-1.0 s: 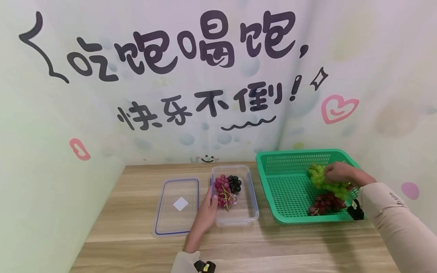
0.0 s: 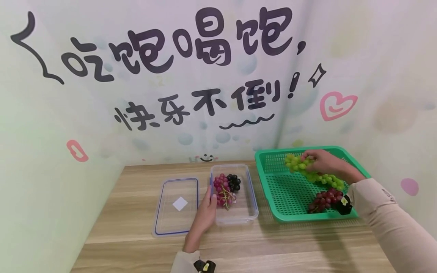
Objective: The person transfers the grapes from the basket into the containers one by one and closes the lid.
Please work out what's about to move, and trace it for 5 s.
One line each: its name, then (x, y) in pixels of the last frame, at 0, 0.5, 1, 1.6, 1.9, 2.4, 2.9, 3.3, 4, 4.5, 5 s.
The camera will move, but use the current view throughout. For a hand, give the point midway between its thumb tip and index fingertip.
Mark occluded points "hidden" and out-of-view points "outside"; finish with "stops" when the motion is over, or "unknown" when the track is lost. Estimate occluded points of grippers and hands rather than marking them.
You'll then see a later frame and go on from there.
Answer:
bunch of green grapes: (302, 167) (290, 164) (277, 166) (261, 172) (254, 176) (246, 179) (238, 190) (236, 195) (233, 202) (232, 207) (232, 207)
right hand: (302, 166) (291, 165) (280, 167) (264, 175) (258, 179) (250, 182) (242, 192) (240, 198) (236, 205) (233, 210) (233, 211)

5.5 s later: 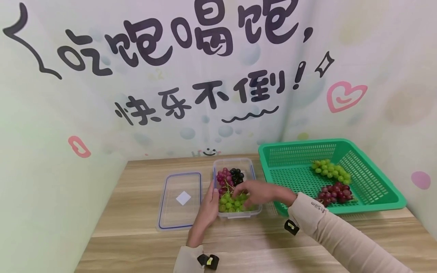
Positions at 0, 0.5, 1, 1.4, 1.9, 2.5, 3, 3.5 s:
right hand: (237, 203) (240, 190) (251, 177) (260, 170) (271, 163) (282, 158) (293, 156) (300, 156)

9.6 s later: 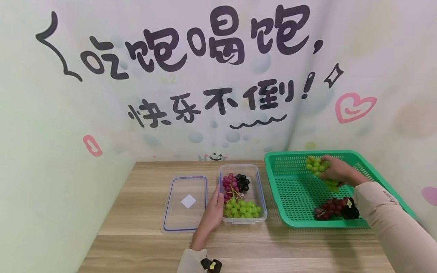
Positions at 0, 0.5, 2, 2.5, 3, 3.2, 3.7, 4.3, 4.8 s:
bunch of green grapes: (322, 172) (320, 170) (302, 164) (296, 161) (292, 160) (290, 160) (285, 158) (280, 159) (270, 164)
right hand: (317, 167) (316, 166) (297, 160) (291, 160) (288, 160) (286, 159) (281, 159) (276, 158) (267, 163)

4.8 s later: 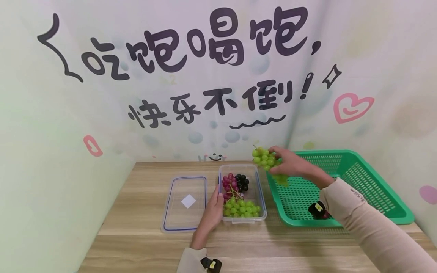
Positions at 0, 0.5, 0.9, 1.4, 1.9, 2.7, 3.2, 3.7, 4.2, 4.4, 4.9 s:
bunch of green grapes: (270, 164) (264, 167) (261, 169) (257, 170) (253, 173) (250, 175) (248, 176) (247, 181) stops
right hand: (266, 163) (261, 165) (257, 166) (254, 167) (250, 170) (248, 172) (246, 172) (247, 178) (247, 177) (246, 177) (247, 172)

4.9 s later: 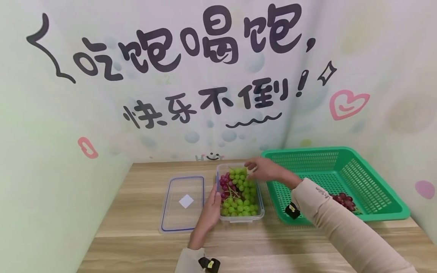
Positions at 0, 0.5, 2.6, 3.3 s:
right hand: (244, 171) (259, 163) (321, 186) (330, 198)

